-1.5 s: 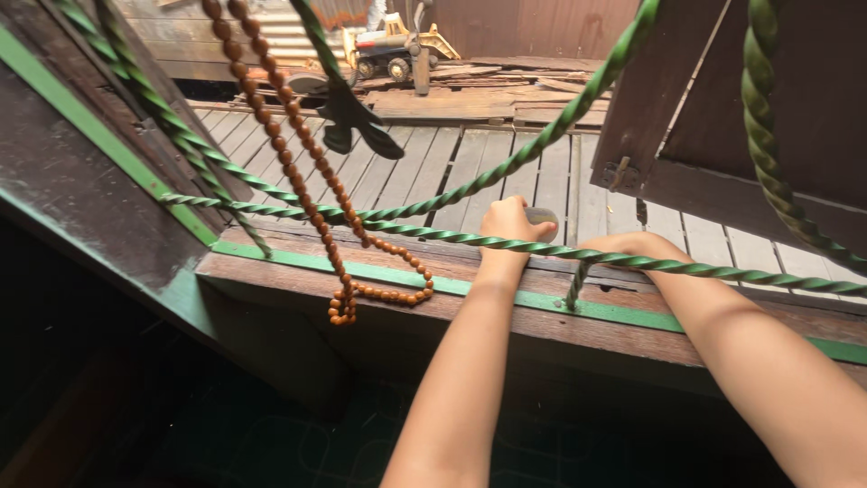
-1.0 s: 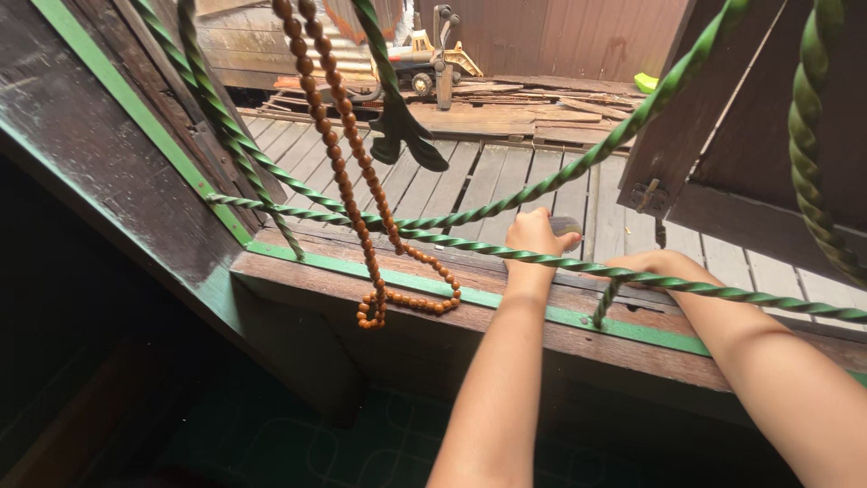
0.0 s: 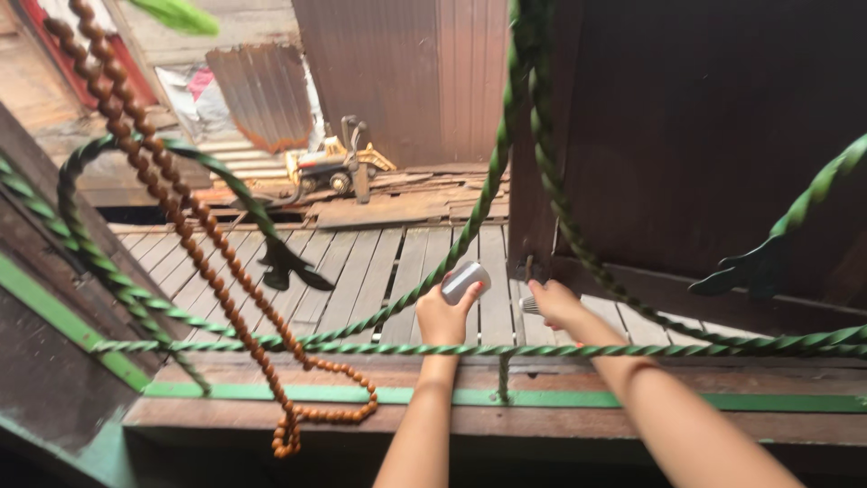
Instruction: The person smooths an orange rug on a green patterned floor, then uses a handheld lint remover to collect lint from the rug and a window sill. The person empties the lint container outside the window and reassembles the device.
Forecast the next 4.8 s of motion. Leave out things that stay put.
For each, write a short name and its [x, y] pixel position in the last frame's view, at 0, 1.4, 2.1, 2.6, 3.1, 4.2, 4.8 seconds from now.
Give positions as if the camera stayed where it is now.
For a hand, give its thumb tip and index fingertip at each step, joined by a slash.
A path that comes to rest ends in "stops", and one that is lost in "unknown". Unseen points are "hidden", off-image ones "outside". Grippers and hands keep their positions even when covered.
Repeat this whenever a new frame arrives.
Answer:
translucent gray dust container: [463, 283] [452, 285] [465, 284] [453, 278] [431, 260] [444, 275] [472, 273]
small white pleated filter: [531, 305] [500, 302] [494, 305] [504, 307] [503, 309] [488, 284] [494, 297]
left hand: [484, 289]/[457, 281] [467, 283]/[441, 281] [473, 281]/[445, 273] [470, 276]/[448, 273] [462, 276]/[439, 264] [447, 270]/[431, 268] [479, 274]/[454, 253]
right hand: [525, 282]/[531, 300] [511, 285]/[499, 294] [509, 288]/[495, 296] [509, 299]/[493, 302] [507, 298]/[494, 297] [487, 277]/[486, 280] [507, 272]/[486, 281]

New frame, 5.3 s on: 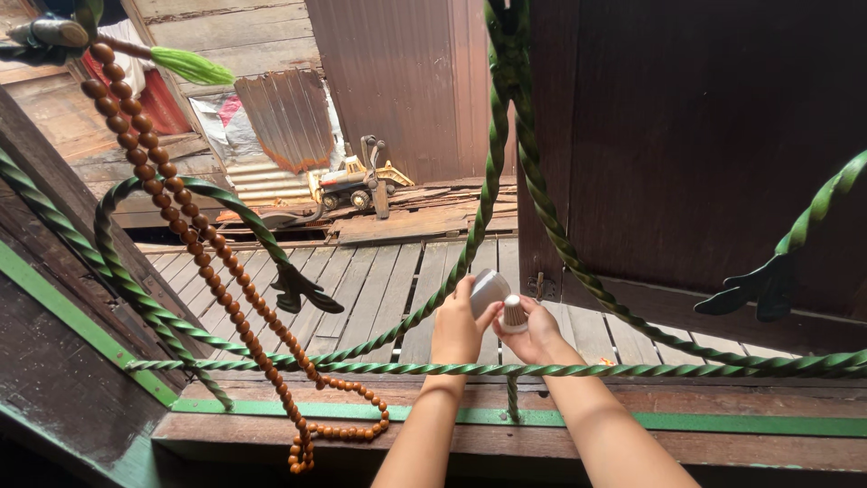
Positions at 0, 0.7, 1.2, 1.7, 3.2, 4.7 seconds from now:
translucent gray dust container: [488, 293] [471, 277] [440, 303] [454, 314] [498, 318] [488, 327]
small white pleated filter: [513, 314] [515, 322] [500, 312] [517, 327] [524, 332] hidden
left hand: [495, 296]/[466, 274] [492, 291]/[461, 267] [458, 302]/[428, 297] [468, 309]/[441, 302] [506, 322]/[480, 285] [495, 345]/[474, 303]
right hand: [523, 302]/[513, 298] [520, 314]/[502, 311] [512, 300]/[501, 300] [526, 312]/[515, 309] [535, 322]/[521, 317] [521, 294]/[509, 293]

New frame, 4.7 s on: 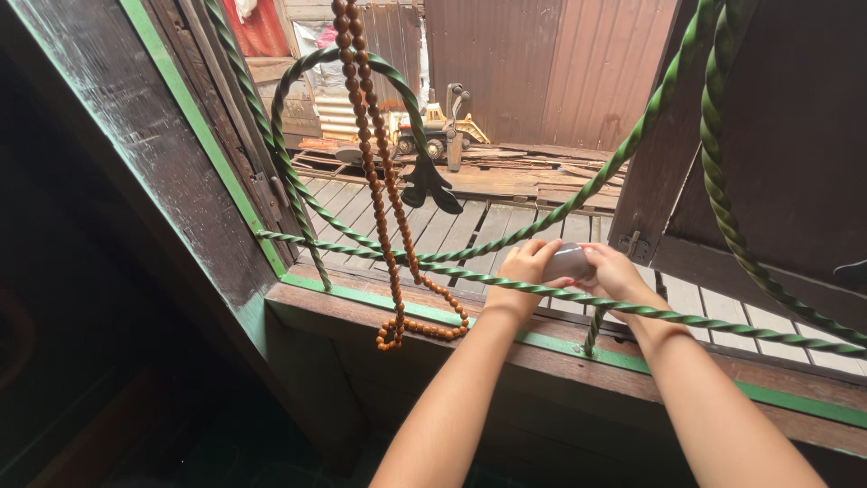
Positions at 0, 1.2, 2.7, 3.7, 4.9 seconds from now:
translucent gray dust container: [566, 264] [539, 240] [538, 230] [547, 253] [528, 258]
left hand: [570, 282]/[557, 240] [542, 224]/[524, 228] [537, 210]/[528, 221] [563, 253]/[537, 218] [548, 270]/[527, 251]
right hand: [598, 246]/[585, 244] [586, 262]/[571, 250] [578, 271]/[567, 234] [591, 276]/[600, 289] [608, 270]/[613, 282]

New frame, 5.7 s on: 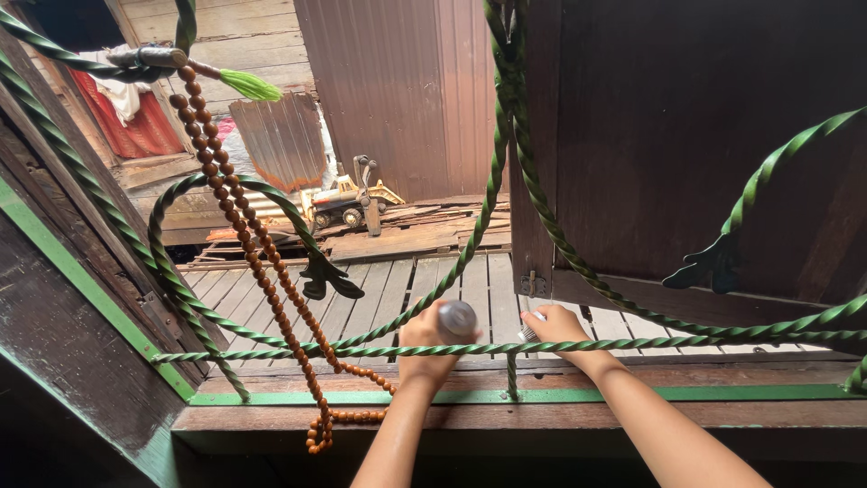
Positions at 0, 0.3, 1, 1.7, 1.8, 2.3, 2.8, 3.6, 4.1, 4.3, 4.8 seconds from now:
translucent gray dust container: [455, 323] [441, 322] [440, 324] [437, 320] [436, 321] [432, 325] [429, 323] [432, 324] [434, 326] [431, 324] [417, 367]
left hand: [478, 332]/[450, 307] [465, 327]/[440, 319] [467, 323]/[433, 311] [465, 322]/[429, 310] [466, 324]/[431, 312] [461, 327]/[429, 320] [455, 325]/[424, 319] [459, 326]/[425, 318] [461, 325]/[428, 316] [458, 320]/[426, 316] [439, 350]/[389, 348]
right hand: [524, 314]/[534, 330] [529, 306]/[534, 312] [523, 311]/[532, 318] [527, 309]/[534, 313] [530, 305]/[536, 310] [524, 315]/[532, 318] [507, 335]/[507, 322] [519, 332]/[530, 312] [518, 326]/[529, 319] [517, 339]/[534, 321] [513, 352]/[535, 327]

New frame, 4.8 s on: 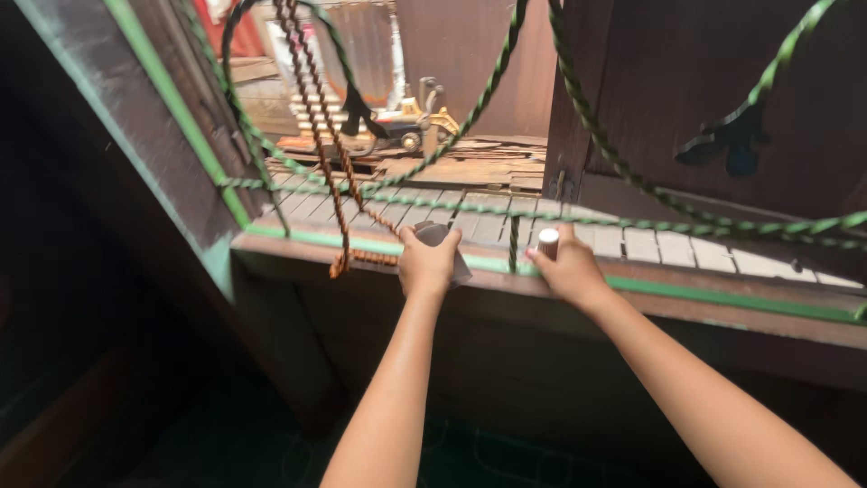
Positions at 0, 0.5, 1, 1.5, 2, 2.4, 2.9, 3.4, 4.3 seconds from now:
translucent gray dust container: [439, 247] [451, 377] outside outside outside outside outside hidden hidden
small white pleated filter: [547, 244] [544, 375] outside outside outside outside hidden hidden hidden
left hand: [462, 232]/[415, 229] [439, 345]/[430, 353] outside outside outside outside outside unknown
right hand: [530, 249]/[556, 231] [528, 385]/[553, 354] outside outside unknown

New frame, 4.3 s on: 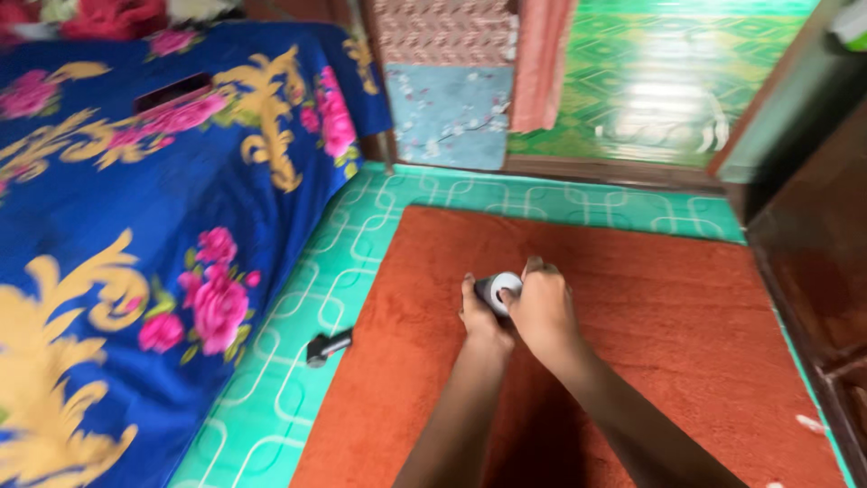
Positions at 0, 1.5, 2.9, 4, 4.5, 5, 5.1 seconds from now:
translucent gray dust container: [493, 293] [388, 329] [327, 337] [352, 349] [336, 215] [295, 119] [288, 111]
small white pleated filter: [507, 293] [393, 329] hidden hidden hidden [307, 126] [297, 116]
black handheld lint remover body: [327, 347] [327, 347] [327, 347] [376, 344] [372, 214] [341, 88] [329, 79]
left hand: [465, 279]/[486, 286] [358, 315]/[393, 306] [316, 315]/[324, 334] [353, 334]/[347, 358] [336, 194]/[330, 224] [274, 90]/[271, 120] [256, 84]/[260, 110]
right hand: [508, 292]/[528, 276] [398, 319]/[399, 308] [382, 303]/[387, 309] [393, 343]/[382, 327] [396, 217]/[386, 200] [351, 97]/[355, 89] [337, 84]/[344, 87]

